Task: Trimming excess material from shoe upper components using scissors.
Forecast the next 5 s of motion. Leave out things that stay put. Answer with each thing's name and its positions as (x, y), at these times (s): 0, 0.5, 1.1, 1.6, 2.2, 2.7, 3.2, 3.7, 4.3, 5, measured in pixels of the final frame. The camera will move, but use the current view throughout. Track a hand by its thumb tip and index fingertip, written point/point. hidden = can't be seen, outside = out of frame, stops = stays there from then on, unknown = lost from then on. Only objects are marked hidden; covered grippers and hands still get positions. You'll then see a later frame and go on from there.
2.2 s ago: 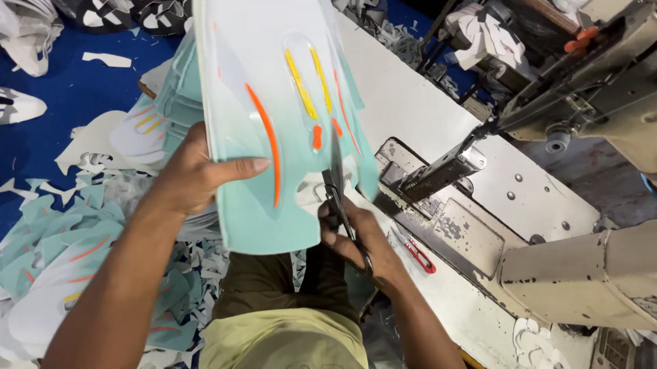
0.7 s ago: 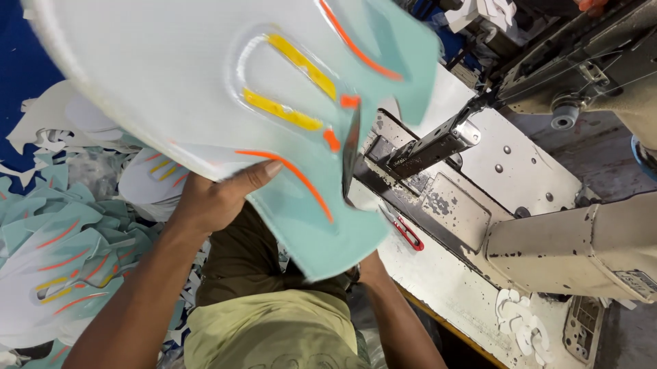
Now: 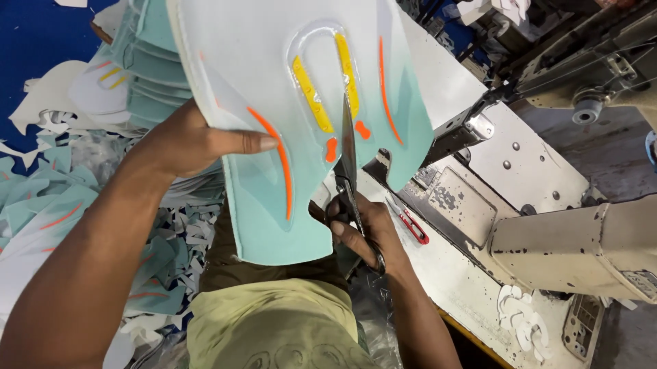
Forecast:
large black-handled scissors: (346, 184) (340, 191) (341, 195) (338, 196) (343, 198) (333, 196) (352, 151) (344, 134) (327, 118) (338, 141)
white and mint shoe upper: (303, 108) (312, 115) (321, 121) (321, 127) (317, 142) (309, 145) (315, 156) (314, 154) (313, 153) (322, 161)
left hand: (267, 146)/(275, 123) (271, 133)/(273, 97) (280, 142)/(285, 97) (281, 145)/(289, 102) (289, 162)/(298, 108) (281, 147)/(287, 123) (307, 157)/(309, 133) (305, 149)/(306, 107) (258, 141)/(253, 107) (261, 149)/(251, 110)
right hand: (331, 225)/(336, 218) (327, 237)/(326, 224) (325, 240)/(324, 229) (323, 238)/(321, 228) (327, 229)/(324, 226) (321, 232)/(319, 216) (323, 223)/(320, 212) (323, 211)/(313, 198) (302, 184)/(295, 175) (298, 194)/(292, 189)

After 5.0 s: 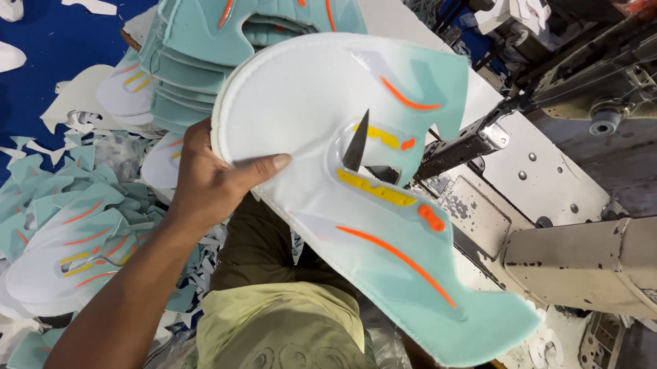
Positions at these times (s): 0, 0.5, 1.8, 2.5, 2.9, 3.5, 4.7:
large black-handled scissors: (356, 152) (358, 130) hidden hidden hidden hidden hidden
white and mint shoe upper: (344, 174) (351, 177) (360, 155) (339, 132) (338, 135) (344, 159) (343, 181)
left hand: (284, 160)/(277, 122) (303, 174)/(297, 143) (315, 162)/(314, 131) (317, 151)/(304, 118) (322, 155)/(305, 118) (327, 183)/(316, 146) (324, 203)/(316, 161)
right hand: (314, 203)/(308, 197) (320, 214)/(314, 209) unknown

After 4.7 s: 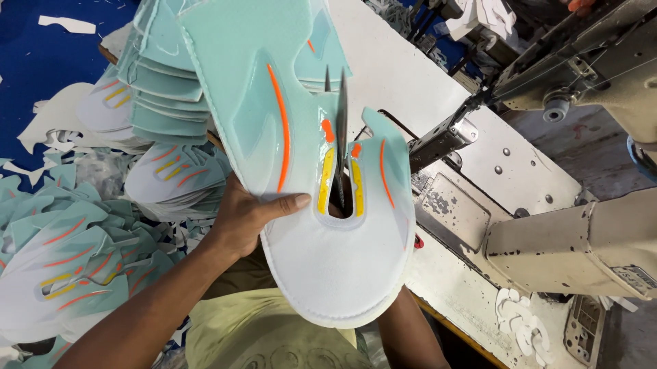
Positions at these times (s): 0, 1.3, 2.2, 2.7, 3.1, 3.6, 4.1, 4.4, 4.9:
large black-handled scissors: hidden hidden hidden (321, 200) (355, 193) (267, 256) (315, 167) (323, 174) (332, 151)
white and mint shoe upper: (318, 179) (306, 189) (293, 183) (144, 219) outside stops
white and mint shoe upper: (323, 46) (323, 46) (323, 46) (323, 46) (285, 24) (243, 0) (230, 45) (207, 67) (219, 73)
pile of white fabric scraps: hidden hidden hidden (278, 171) (278, 171) (228, 224) hidden hidden hidden
left hand: (302, 203)/(293, 162) (269, 203)/(278, 153) (258, 201)/(262, 157) unknown

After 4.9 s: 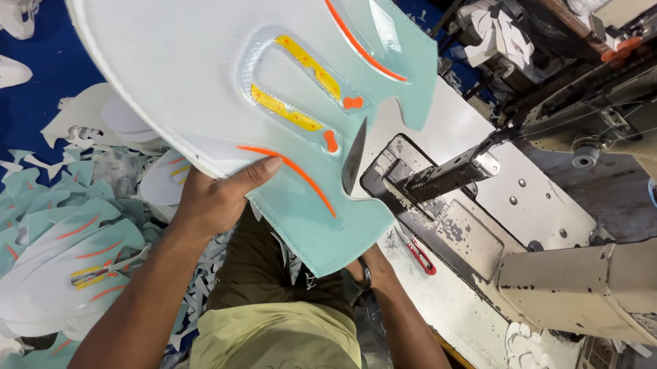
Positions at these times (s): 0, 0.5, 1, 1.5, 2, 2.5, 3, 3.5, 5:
large black-handled scissors: (353, 169) (351, 165) (347, 181) (354, 201) (347, 203) (344, 207) (343, 206) (348, 199) (345, 134)
white and mint shoe upper: (272, 103) (275, 110) (292, 125) (318, 136) (327, 135) (329, 143) (324, 150) (331, 159) (338, 185)
left hand: (274, 163)/(278, 148) (275, 176)/(279, 156) (273, 179)/(278, 158) (279, 163)/(293, 126) (292, 135)/(294, 98) (291, 149)/(301, 103) (294, 156)/(306, 123) (299, 169)/(311, 132) (301, 176)/(292, 125)
right hand: (332, 256)/(333, 231) (351, 233)/(345, 228) (328, 229)/(329, 213) (343, 249)/(339, 227) (335, 247)/(333, 239) (330, 249)/(329, 244) (328, 239)/(327, 236) (332, 227)/(326, 219) (337, 223)/(338, 208)

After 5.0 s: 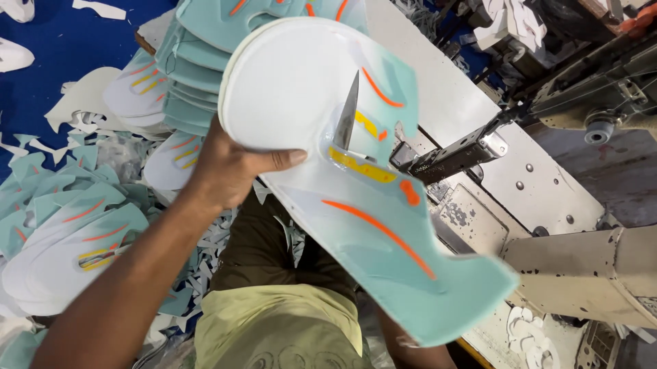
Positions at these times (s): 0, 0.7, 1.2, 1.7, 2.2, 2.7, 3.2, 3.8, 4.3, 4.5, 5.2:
large black-handled scissors: (346, 121) (358, 130) (342, 136) (355, 156) (349, 133) (343, 134) (348, 128) (351, 132) (351, 136) (346, 133) (343, 137)
white and mint shoe upper: (339, 159) (344, 174) (334, 175) (338, 175) (326, 152) (320, 139) (309, 131) (308, 141) (310, 140) (309, 141) (316, 153)
left hand: (302, 157)/(293, 106) (288, 161)/(288, 131) (282, 188)/(280, 151) (293, 163)/(289, 133) (299, 161)/(296, 130) (303, 166)/(297, 124) (305, 153)/(294, 129) (298, 149)/(285, 118) (300, 151)/(288, 122) (299, 151)/(289, 122) (301, 173)/(292, 136)
right hand: (338, 210)/(339, 196) (336, 220)/(347, 190) (347, 211)/(332, 212) (338, 245)/(343, 219) (327, 231)/(329, 210) (331, 232)/(332, 210) (343, 224)/(341, 201) (351, 216)/(345, 197) (354, 216)/(346, 202) (359, 212)/(349, 199) (374, 205)/(353, 190)

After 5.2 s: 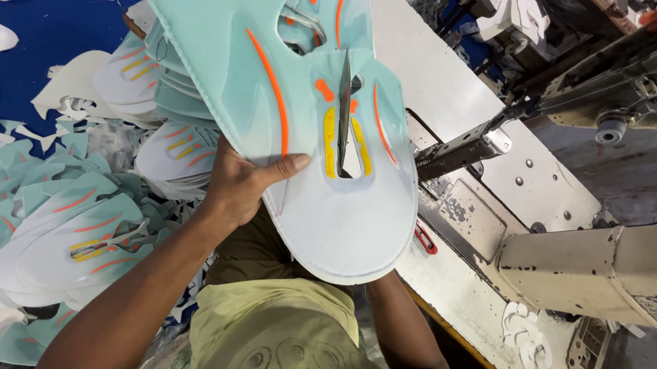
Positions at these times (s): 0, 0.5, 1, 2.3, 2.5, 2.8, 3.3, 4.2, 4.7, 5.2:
large black-handled scissors: (344, 128) (351, 150) (351, 163) (340, 189) (342, 208) (340, 202) (351, 169) (362, 152) (360, 168) (361, 178)
white and mint shoe upper: (323, 144) (330, 164) (317, 178) (8, 249) stops
white and mint shoe upper: (334, 23) (334, 23) (334, 23) (334, 23) outside outside (298, 69) (299, 82) (302, 96) (333, 106)
left hand: (302, 165)/(292, 126) (298, 182)/(297, 138) (286, 160)/(290, 117) (163, 50)/(142, 22) outside outside (269, 131)/(273, 92) (302, 158)/(298, 135) (302, 166)/(305, 142) (299, 158)/(304, 133)
right hand: (373, 197)/(353, 183) (380, 198)/(362, 183) (358, 210)/(353, 200) (327, 218)/(331, 217) (332, 235)/(334, 234) (327, 235)/(329, 228) (334, 208)/(336, 193) (332, 233)/(332, 218) (334, 214)/(333, 198) (342, 219)/(345, 210)

